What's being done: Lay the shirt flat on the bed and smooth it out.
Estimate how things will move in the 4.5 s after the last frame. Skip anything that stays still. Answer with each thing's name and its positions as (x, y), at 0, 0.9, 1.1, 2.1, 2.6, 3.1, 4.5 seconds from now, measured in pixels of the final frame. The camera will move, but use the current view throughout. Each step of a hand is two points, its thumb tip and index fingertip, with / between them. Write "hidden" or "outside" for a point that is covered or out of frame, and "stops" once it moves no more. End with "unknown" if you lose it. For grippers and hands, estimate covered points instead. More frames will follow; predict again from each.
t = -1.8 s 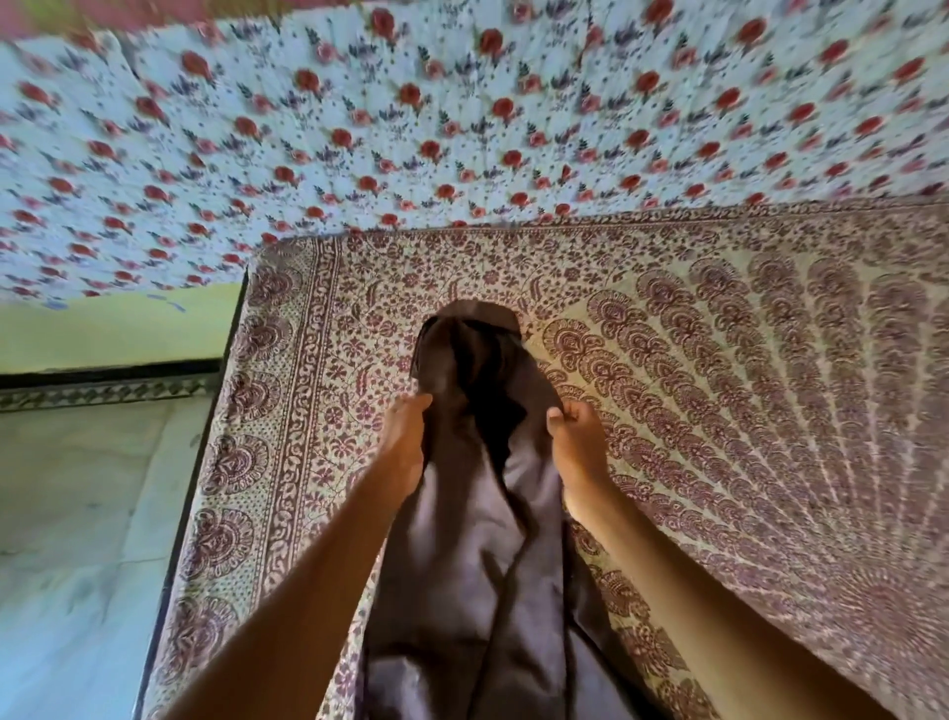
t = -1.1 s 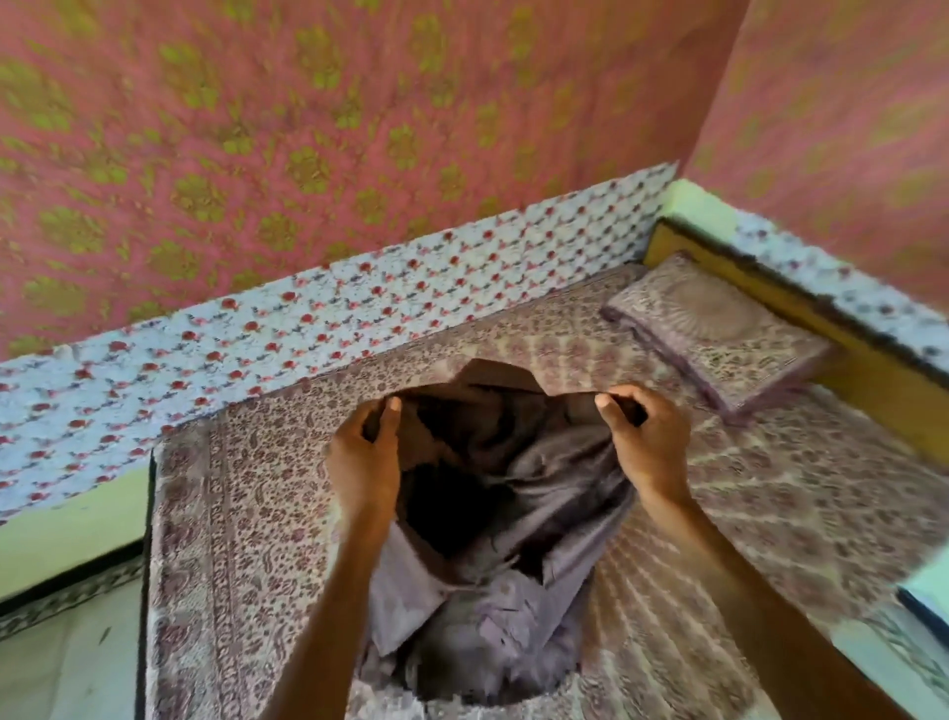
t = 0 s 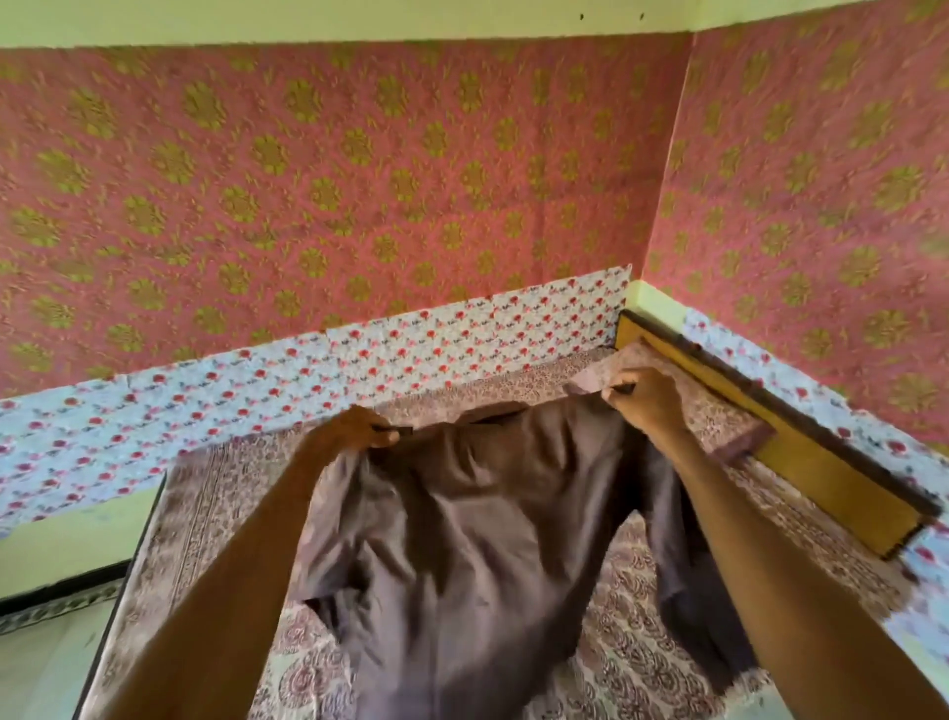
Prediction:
dark brown long-sleeved shirt: (474, 572) (474, 539) (465, 511) (460, 516) (463, 519) (474, 522) (468, 507)
left hand: (398, 435)/(387, 446) (407, 468)/(407, 471) (398, 446)/(397, 448) (445, 448)/(437, 453) (473, 467)/(469, 459) (495, 481)/(483, 457) (515, 513)/(512, 497)
right hand: (601, 399)/(608, 396) (533, 463)/(528, 463) (525, 436)/(523, 437) (473, 441)/(479, 448) (495, 450)/(507, 454) (536, 455)/(542, 461) (536, 504)/(541, 516)

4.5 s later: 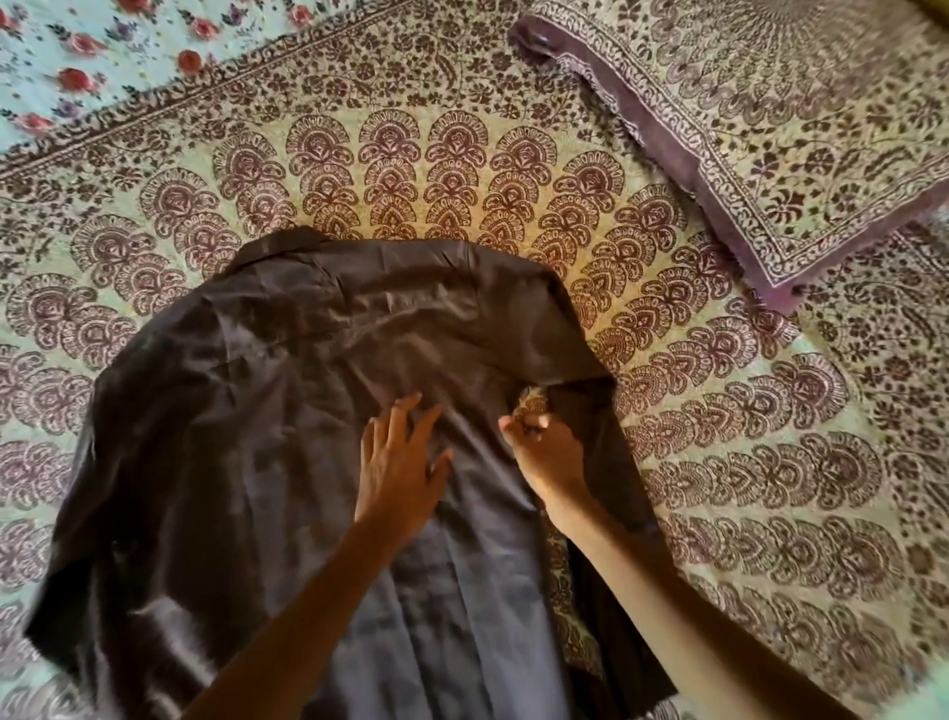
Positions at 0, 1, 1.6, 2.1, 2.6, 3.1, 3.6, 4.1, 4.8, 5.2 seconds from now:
dark brown long-sleeved shirt: (326, 475) (330, 531) (347, 584) (386, 607) (386, 662) (393, 655) outside outside outside outside
left hand: (451, 449)/(438, 404) (526, 602)/(517, 537) (523, 709)/(511, 649) outside/(528, 697) outside outside outside outside outside outside
right hand: (501, 418)/(511, 433) (673, 517)/(696, 505) outside outside outside outside outside outside outside outside

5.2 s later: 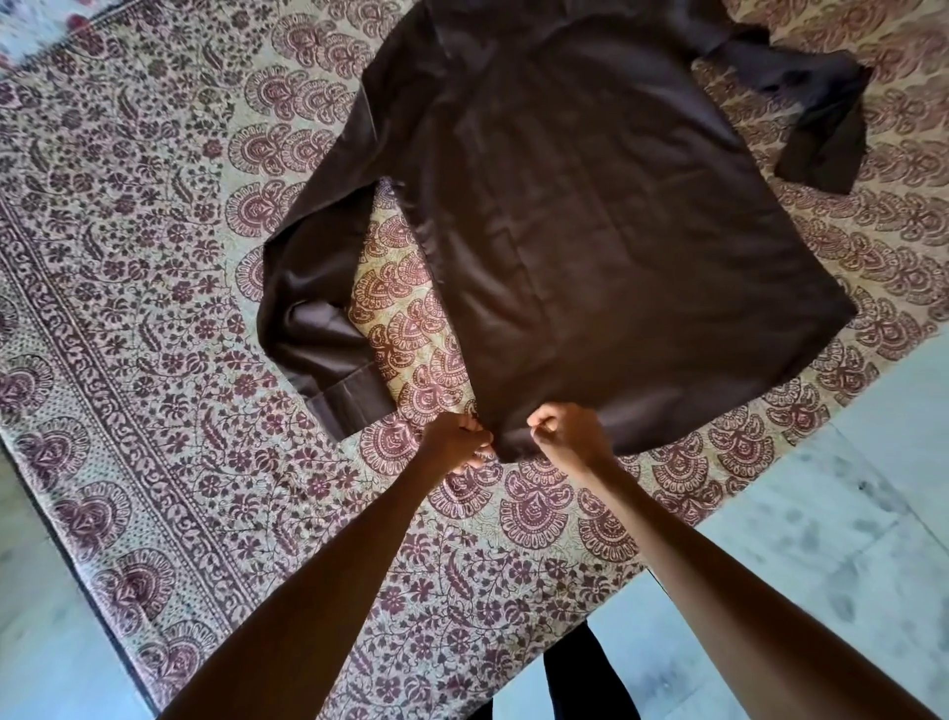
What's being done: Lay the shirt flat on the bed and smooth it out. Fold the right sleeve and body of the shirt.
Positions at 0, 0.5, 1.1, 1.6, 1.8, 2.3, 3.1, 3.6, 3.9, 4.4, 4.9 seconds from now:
dark brown long-sleeved shirt: (593, 215) (612, 212) (645, 138) (688, 60) (650, 87) (690, 27) outside outside outside outside (643, 20)
left hand: (488, 435)/(485, 439) (491, 424)/(487, 421) (707, 162)/(665, 146) (738, 210)/(710, 123) (713, 191)/(699, 128) outside outside outside (855, 6)/outside outside (653, 27)/outside
right hand: (537, 429)/(531, 426) (575, 415)/(571, 409) (818, 135)/(840, 123) outside outside (882, 28)/(885, 28) outside outside outside outside (734, 12)/outside

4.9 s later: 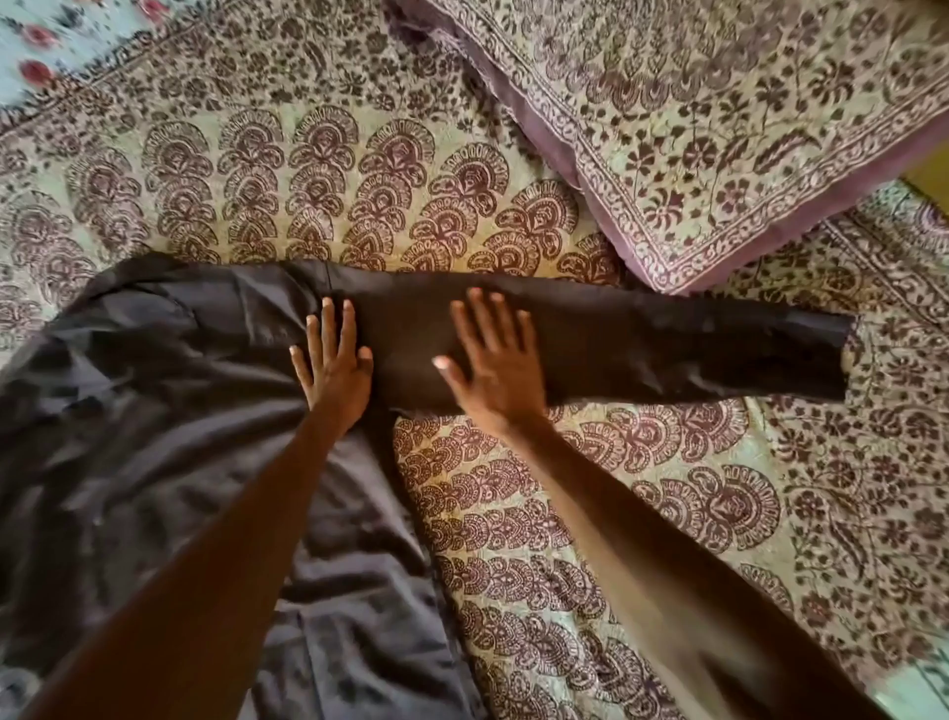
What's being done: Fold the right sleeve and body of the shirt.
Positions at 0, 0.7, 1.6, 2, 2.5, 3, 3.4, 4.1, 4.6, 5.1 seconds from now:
dark brown long-sleeved shirt: (200, 490) (301, 457) (200, 527) (168, 637) (90, 717) outside outside outside outside outside
left hand: (362, 350)/(342, 306) (540, 362)/(509, 306) (467, 415)/(475, 384) (298, 681)/(292, 609) outside outside outside outside outside outside
right hand: (444, 361)/(463, 308) (697, 369)/(721, 323) (597, 411)/(607, 380) (385, 645)/(385, 583) outside outside outside outside outside outside

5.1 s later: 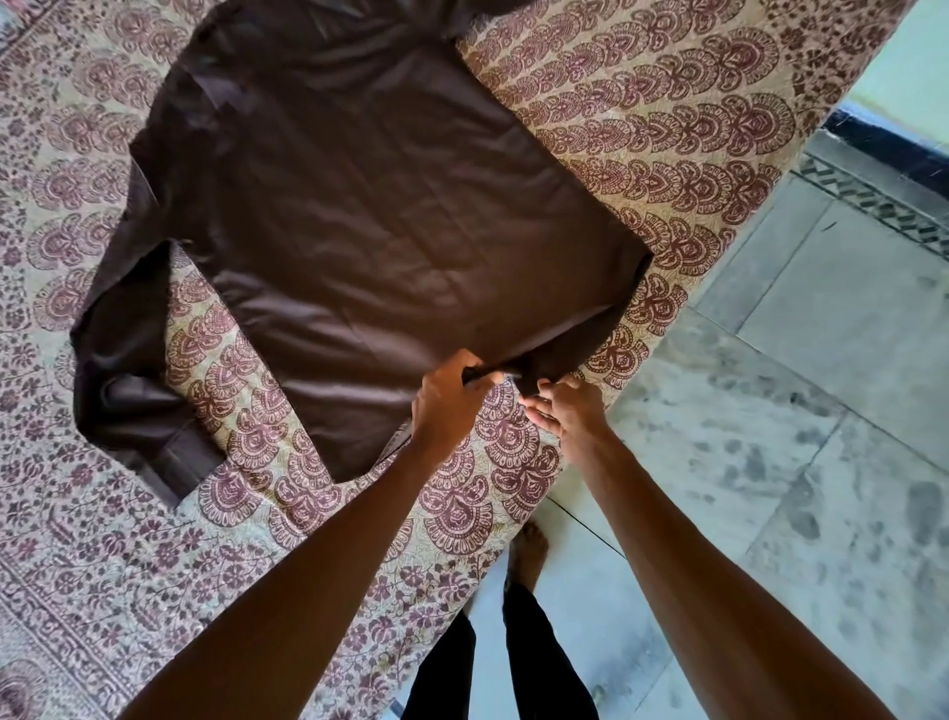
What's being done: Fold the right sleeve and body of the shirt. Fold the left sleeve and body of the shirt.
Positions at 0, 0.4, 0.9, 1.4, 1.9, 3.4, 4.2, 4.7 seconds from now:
dark brown long-sleeved shirt: (378, 208) (379, 214) (383, 215) (373, 217) (378, 204) (276, 198) (133, 193) (86, 200)
left hand: (497, 374)/(480, 375) (522, 411)/(499, 384) (497, 383)/(492, 379) (528, 383)/(529, 370) (551, 386)/(569, 370) (108, 384)/(53, 411) outside outside
right hand: (542, 392)/(538, 383) (551, 371)/(554, 372) (527, 385)/(539, 398) (643, 307)/(650, 301) (650, 269)/(683, 259) (134, 327)/(137, 318) (98, 289)/(129, 304) (113, 249)/(102, 262)

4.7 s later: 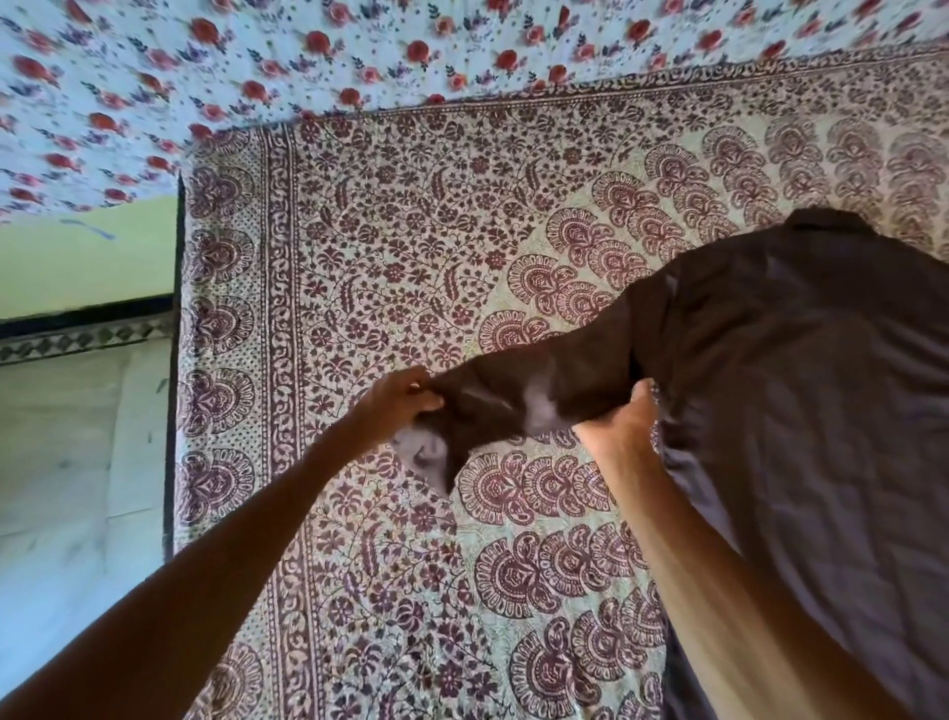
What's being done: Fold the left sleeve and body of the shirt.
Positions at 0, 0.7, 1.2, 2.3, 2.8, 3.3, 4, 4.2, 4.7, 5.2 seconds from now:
dark brown long-sleeved shirt: (816, 453) (763, 430) (773, 436) (859, 421) (848, 398) (779, 384) (699, 386) (692, 388) (751, 398) (844, 408)
left hand: (440, 402)/(438, 400) (371, 397)/(332, 402) (356, 358)/(340, 321) (608, 274)/(606, 263) (621, 323)/(605, 290) (471, 359)/(449, 326) (294, 373)/(291, 358) (295, 378)/(290, 341) (358, 383)/(331, 350) (616, 325)/(605, 294)
right hand: (635, 373)/(596, 357) (460, 405)/(451, 411) (487, 417)/(490, 443) (694, 279)/(698, 255) (658, 287)/(674, 258) (537, 327)/(561, 289) (404, 369)/(411, 333) (408, 375)/(416, 336) (470, 399)/(464, 360) (625, 311)/(633, 278)

